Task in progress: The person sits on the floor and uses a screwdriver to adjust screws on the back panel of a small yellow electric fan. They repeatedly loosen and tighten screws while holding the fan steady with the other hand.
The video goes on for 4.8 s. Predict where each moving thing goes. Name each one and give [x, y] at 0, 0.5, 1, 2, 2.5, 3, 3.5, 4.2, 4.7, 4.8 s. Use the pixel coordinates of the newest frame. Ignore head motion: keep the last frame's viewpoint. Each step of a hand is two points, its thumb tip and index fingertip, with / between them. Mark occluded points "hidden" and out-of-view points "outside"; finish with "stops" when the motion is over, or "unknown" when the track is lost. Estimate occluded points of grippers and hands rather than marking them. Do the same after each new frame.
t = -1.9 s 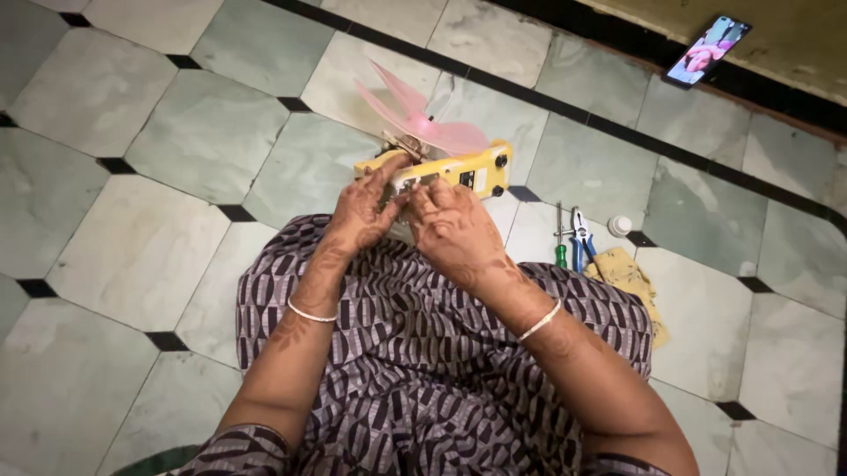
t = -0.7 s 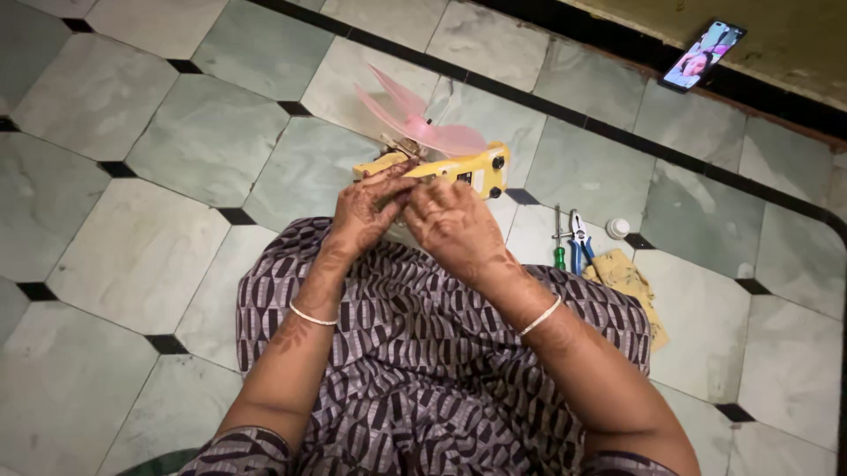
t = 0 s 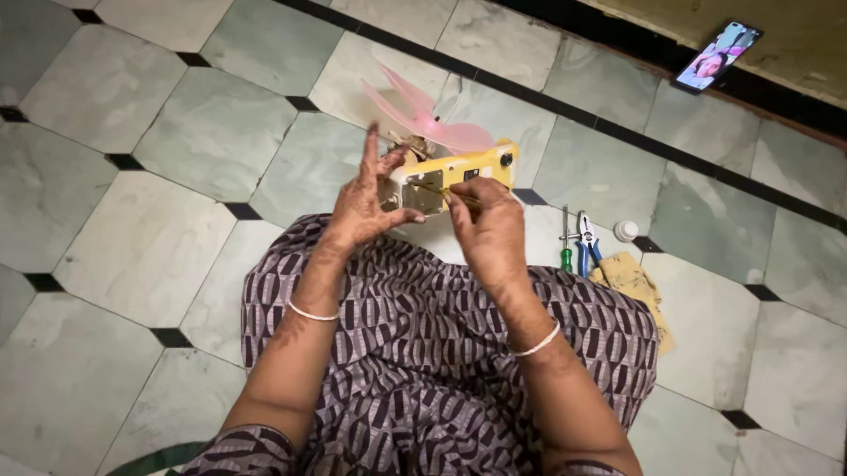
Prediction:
yellow-handled screwdriver: [453, 196] [446, 190] [419, 188] [441, 197] [463, 201] [429, 196] [435, 195] [438, 192] [442, 202] [447, 198]
left hand: [426, 222]/[369, 122] [423, 227]/[367, 123] [423, 217]/[364, 119] [408, 190]/[414, 174] [406, 191]/[413, 174] [406, 186]/[404, 170] [400, 192]/[409, 165] [402, 192]/[409, 165] [402, 190]/[411, 171] [403, 189]/[410, 172]
right hand: [449, 200]/[449, 192] [439, 198]/[449, 172] [432, 217]/[421, 199] [443, 205]/[448, 197] [452, 200]/[463, 185] [431, 208]/[440, 201] [452, 213]/[433, 195] [461, 220]/[439, 200] [454, 198]/[456, 196] [446, 195]/[453, 186]

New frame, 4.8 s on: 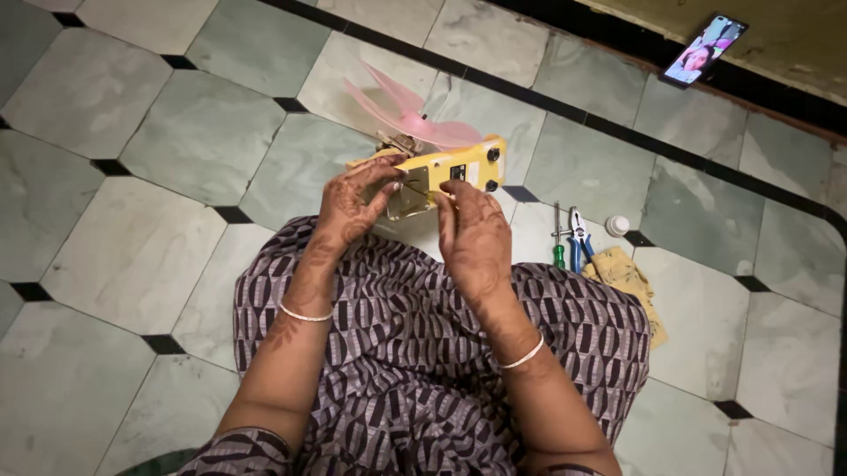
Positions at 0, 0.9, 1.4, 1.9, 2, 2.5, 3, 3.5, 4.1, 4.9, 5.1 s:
yellow-handled screwdriver: [438, 197] [425, 197] [445, 198] [429, 197] [423, 196] [435, 197] [418, 201] [446, 206] [422, 202] [581, 216] [562, 205]
right hand: [437, 194]/[445, 185] [429, 208]/[430, 195] [434, 196]/[447, 181] [435, 209]/[435, 193] [440, 218]/[427, 196] [433, 203]/[441, 187] [429, 221]/[424, 210] [434, 224]/[443, 192] [409, 209]/[416, 182] [567, 224]/[572, 224] [549, 217]/[554, 212]

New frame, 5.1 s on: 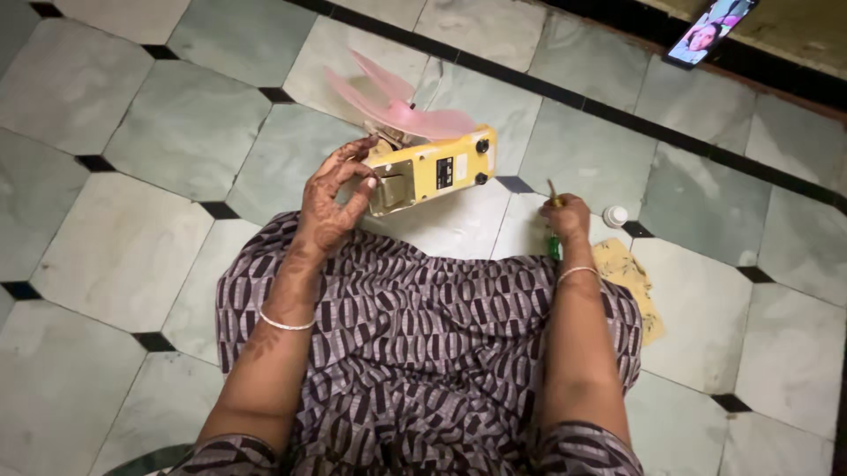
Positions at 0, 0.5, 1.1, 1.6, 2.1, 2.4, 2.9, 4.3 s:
yellow-handled screwdriver: [555, 197] [529, 199] [646, 194] [614, 224] [536, 216] [504, 210] [494, 216] [412, 155]
left hand: [374, 183]/[373, 174] [385, 189]/[377, 165] [359, 194]/[366, 183] [353, 161]/[355, 147] [360, 173]/[354, 138] [365, 174]/[347, 135] [384, 191]/[356, 132] [394, 229]/[386, 155]
right hand: [541, 209]/[546, 204] [524, 211]/[530, 204] [630, 186]/[617, 187] [587, 213]/[580, 210] [517, 210]/[527, 201] [495, 217]/[500, 210] [485, 219]/[488, 208] [435, 161]/[412, 154]

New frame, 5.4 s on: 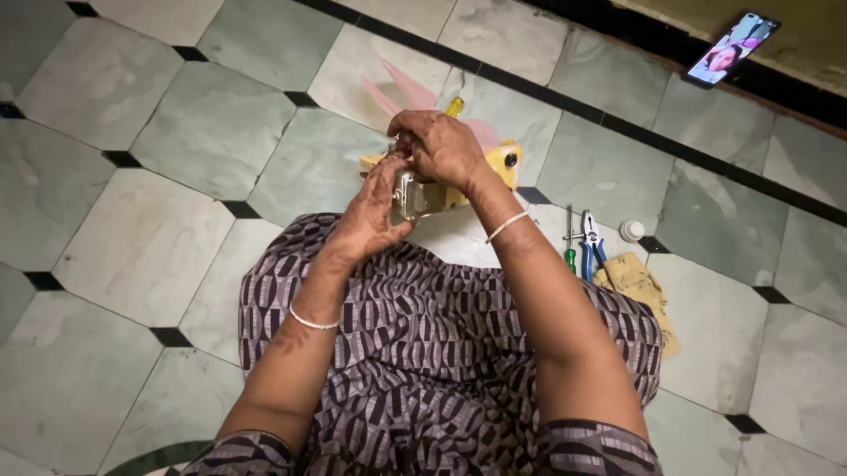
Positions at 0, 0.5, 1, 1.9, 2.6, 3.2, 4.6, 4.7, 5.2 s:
small yellow fan with pink blades: [430, 189] [422, 185] [435, 148] [439, 146] [441, 149] [437, 152] stops
yellow-handled screwdriver: [451, 111] [481, 125] [518, 159] [469, 225] [469, 232] [475, 224] [447, 219] [448, 219] [449, 210]
left hand: [410, 224]/[402, 156] [412, 215]/[412, 160] [412, 211]/[386, 139] [412, 215]/[395, 139] [417, 223]/[402, 143] [412, 215]/[411, 139] [410, 227]/[409, 161] stops
right hand: [406, 140]/[396, 132] [414, 142]/[417, 125] [464, 141]/[461, 122] [463, 234]/[465, 220] [456, 237]/[460, 219] [472, 211]/[462, 219] [459, 223]/[452, 235] [456, 223]/[456, 235] [468, 225]/[476, 216]

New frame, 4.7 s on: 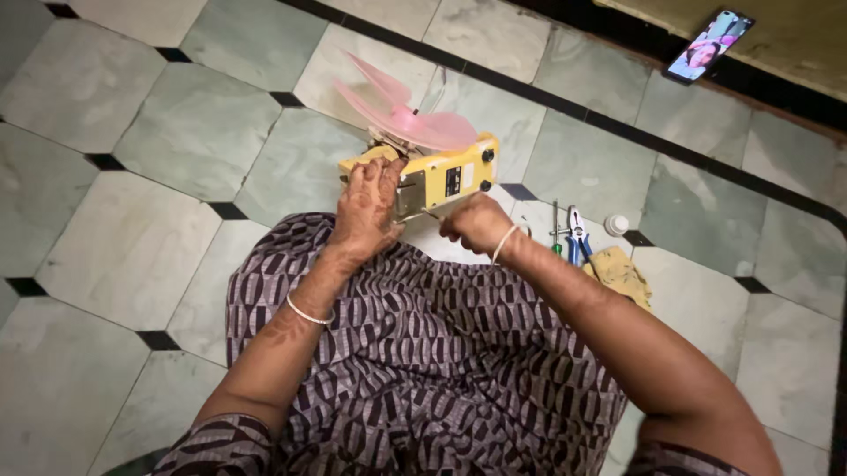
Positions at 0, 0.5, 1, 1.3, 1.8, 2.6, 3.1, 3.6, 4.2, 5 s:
small yellow fan with pink blades: [423, 157] [424, 153] [413, 141] [413, 140] [411, 142] [421, 151] [411, 148] [403, 140] stops
yellow-handled screwdriver: [438, 218] [439, 209] [447, 196] [449, 212] [440, 211] [443, 209] [435, 207] [424, 214] [439, 214] [435, 208]
left hand: [399, 225]/[400, 161] [403, 221]/[401, 156] [396, 217]/[377, 146] [398, 210]/[360, 127] [397, 212]/[370, 139] [403, 222]/[382, 154] [398, 213]/[377, 152] [392, 208]/[362, 142] [392, 208]/[361, 132] [395, 212]/[366, 137]
right hand: [445, 222]/[446, 234] [457, 224]/[466, 215] [456, 211]/[442, 193] [460, 218]/[451, 216] [456, 219]/[442, 219] [454, 210]/[448, 219] [438, 219]/[444, 218] [430, 226]/[427, 215] [434, 219]/[436, 212] [434, 210]/[437, 206]

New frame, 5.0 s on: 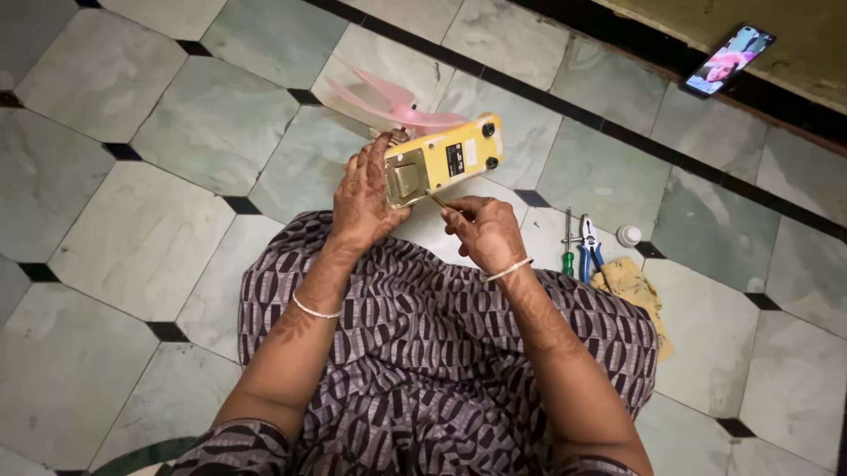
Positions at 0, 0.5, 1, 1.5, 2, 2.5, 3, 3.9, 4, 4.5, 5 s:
small yellow fan with pink blades: [421, 140] [419, 142] [420, 141] [424, 152] [421, 157] [419, 153] [422, 152] [425, 158] stops
yellow-handled screwdriver: [446, 209] [444, 205] [470, 208] [449, 207] [446, 211] [443, 211] [443, 211] [448, 214] stops
left hand: [405, 212]/[381, 135] [409, 204]/[379, 133] [413, 219]/[379, 131] [408, 216]/[396, 155] [409, 216]/[402, 155] [405, 218]/[392, 153] [407, 223]/[392, 153] [417, 222]/[408, 156] stops
right hand: [445, 211]/[448, 208] [448, 207]/[448, 213] [470, 196]/[461, 208] [456, 201]/[458, 216] [451, 222]/[466, 220] [468, 227]/[460, 209] [468, 231]/[460, 208] [459, 227]/[469, 237] [455, 222]/[466, 232] [450, 220]/[457, 239] [451, 222]/[465, 237]

